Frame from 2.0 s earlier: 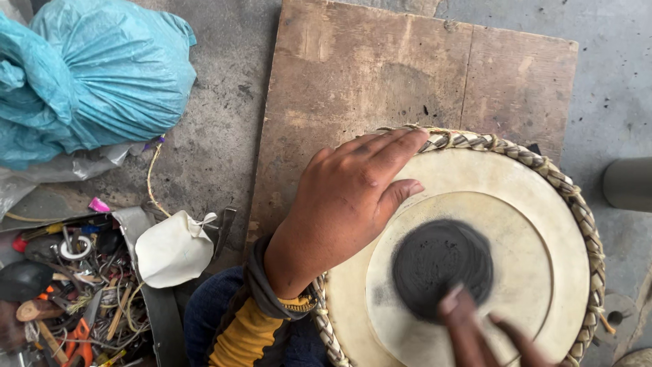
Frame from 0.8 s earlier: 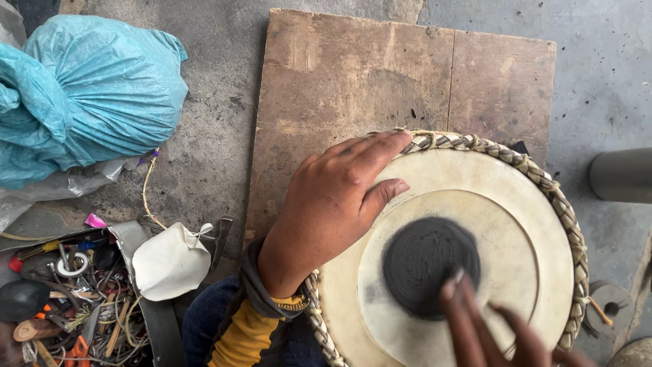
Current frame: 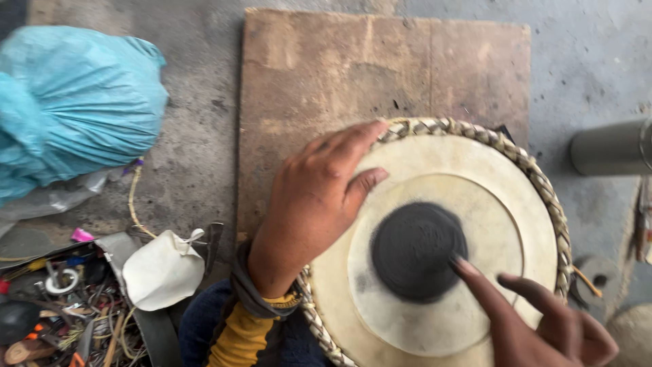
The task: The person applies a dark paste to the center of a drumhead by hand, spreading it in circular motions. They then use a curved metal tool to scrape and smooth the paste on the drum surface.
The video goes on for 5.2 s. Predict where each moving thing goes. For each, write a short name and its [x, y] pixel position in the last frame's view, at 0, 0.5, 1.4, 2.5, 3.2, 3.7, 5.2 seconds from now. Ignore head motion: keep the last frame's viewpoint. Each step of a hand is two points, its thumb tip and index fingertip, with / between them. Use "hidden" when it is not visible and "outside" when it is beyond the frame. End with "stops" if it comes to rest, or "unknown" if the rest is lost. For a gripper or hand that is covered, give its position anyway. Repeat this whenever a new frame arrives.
left hand: [385, 170]/[380, 123] [400, 177]/[372, 110] [393, 190]/[370, 123] [393, 187]/[376, 124] [387, 184]/[375, 131] stops
right hand: [467, 296]/[480, 250] [465, 327]/[483, 242] [513, 366]/[478, 290] [434, 304]/[428, 264] [448, 309]/[439, 271] [422, 317]/[427, 265] [424, 338]/[409, 300]

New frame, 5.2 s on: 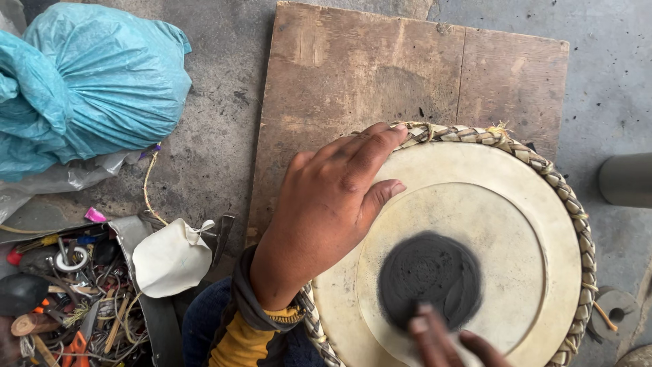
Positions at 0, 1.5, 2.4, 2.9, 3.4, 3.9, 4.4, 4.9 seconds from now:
left hand: [403, 188]/[398, 131] [402, 186]/[398, 128] [411, 190]/[394, 116] [404, 188]/[387, 130] [402, 185]/[387, 128] [411, 184]/[397, 131] stops
right hand: [427, 348]/[414, 309] [439, 341]/[396, 305] [454, 360]/[455, 308] [421, 358]/[447, 275] [445, 303]/[442, 274] [465, 322]/[460, 284] [439, 330]/[435, 296] [419, 318]/[422, 277]

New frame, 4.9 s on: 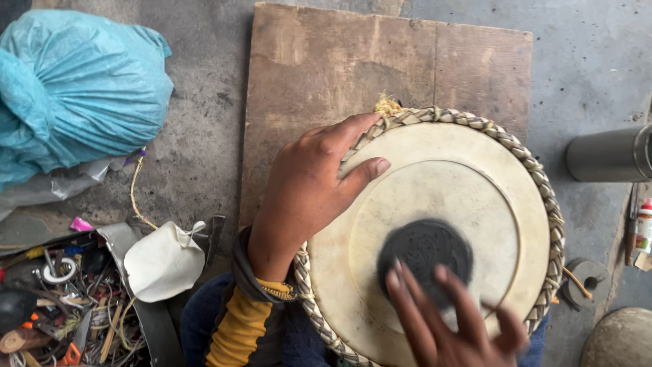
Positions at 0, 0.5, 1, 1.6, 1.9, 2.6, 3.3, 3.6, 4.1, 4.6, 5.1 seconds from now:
tabla drum with braided rim: [429, 242] [434, 247] [441, 245] [434, 238] [435, 237] [434, 237] [434, 236] [434, 240] [442, 246] [430, 242] [415, 247]
left hand: [393, 164]/[377, 117] [389, 167]/[377, 120] [382, 162]/[369, 131] [397, 194]/[387, 109] [397, 194]/[386, 111] [398, 194]/[389, 114] [398, 190]/[388, 114] [399, 188]/[388, 112] [394, 194]/[368, 119] [352, 300]/[333, 273] [399, 117]/[362, 56]
right hand: [410, 298]/[411, 257] [395, 330]/[419, 259] [472, 350]/[522, 298] [425, 335]/[460, 253] [422, 324]/[443, 261] [423, 307]/[428, 263] [416, 333]/[424, 276] [431, 316]/[431, 258] [476, 342]/[496, 296] [473, 305]/[521, 264] [494, 279]/[523, 232]

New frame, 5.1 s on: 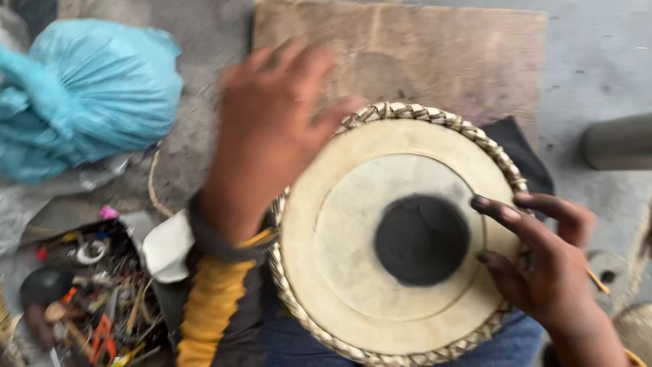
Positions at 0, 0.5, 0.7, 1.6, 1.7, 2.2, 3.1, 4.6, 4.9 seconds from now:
tabla drum with braided rim: [404, 233] [415, 219] [414, 220] [417, 222] [417, 222] [426, 219] [410, 224] [408, 227] [411, 221]
left hand: [368, 108]/[332, 54] [379, 168]/[362, 101] [375, 169]/[358, 104] [375, 165]/[361, 103] [376, 166]/[362, 101] [326, 175]/[312, 140] [359, 159]/[365, 104] [358, 155]/[372, 106] [360, 155]/[371, 105]
right hand: [484, 263]/[505, 214] [426, 285]/[419, 256] [429, 300]/[449, 236] [461, 269]/[459, 241] [454, 290]/[451, 263] [481, 292]/[522, 256] [415, 299]/[405, 266] [394, 280]/[403, 224] [425, 301]/[397, 258]

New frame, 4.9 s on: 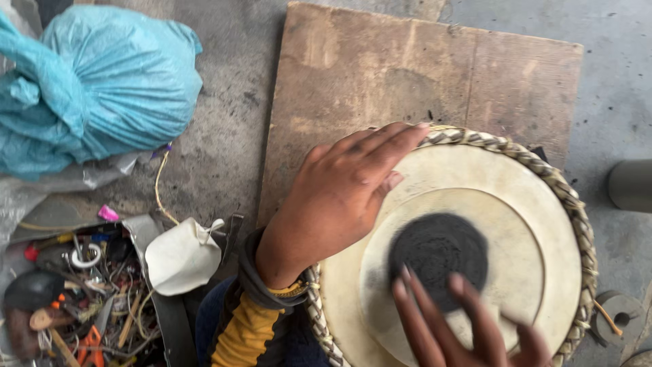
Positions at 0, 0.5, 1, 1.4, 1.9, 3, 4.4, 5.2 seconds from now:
tabla drum with braided rim: [452, 264] [455, 270] [460, 270] [460, 267] [449, 269] [451, 265] [466, 266] [464, 267]
left hand: [398, 183]/[419, 132] [400, 180]/[425, 129] [397, 182]/[423, 130] [396, 196]/[388, 127] [403, 186]/[411, 131] [408, 182]/[420, 127] [404, 190]/[381, 130] [411, 196]/[421, 134]
right hand: [444, 338]/[419, 289] [427, 332]/[442, 277] [445, 305]/[460, 256] [476, 343]/[491, 307] [424, 344]/[419, 285] [452, 306]/[445, 264] [492, 364]/[514, 322] [424, 331]/[442, 277]

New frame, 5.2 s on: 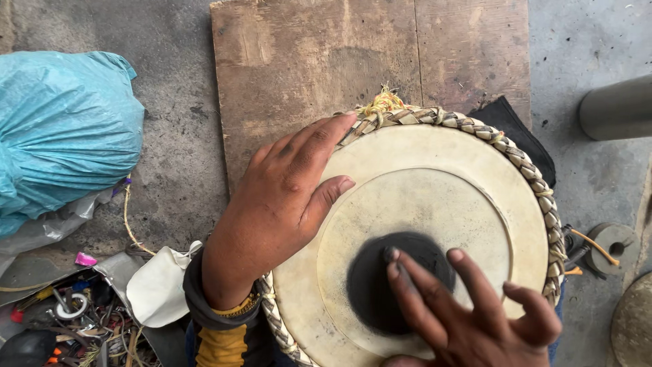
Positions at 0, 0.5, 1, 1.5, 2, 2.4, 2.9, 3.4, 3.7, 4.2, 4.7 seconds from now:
tabla drum with braided rim: [413, 253] [411, 251] [421, 253] [410, 244] [411, 254] [415, 247] [415, 244] [417, 250] [416, 248] [417, 244] [415, 276]
left hand: [350, 188]/[344, 121] [345, 188]/[340, 122] [359, 194]/[307, 75] [359, 195]/[330, 110] [359, 195]/[335, 114] [361, 193]/[335, 112] [360, 190]/[334, 110] [360, 194]/[339, 113] [360, 192]/[336, 113] [355, 189]/[330, 113] [345, 171]/[320, 77]
right hand: [395, 321]/[404, 262] [455, 354]/[440, 327] [474, 324]/[491, 303] [425, 311]/[407, 272] [420, 312]/[412, 275] [440, 318]/[438, 279] [431, 335]/[463, 268] [424, 333]/[461, 259] [440, 334]/[424, 294] [447, 339]/[446, 307] [456, 343]/[490, 286]

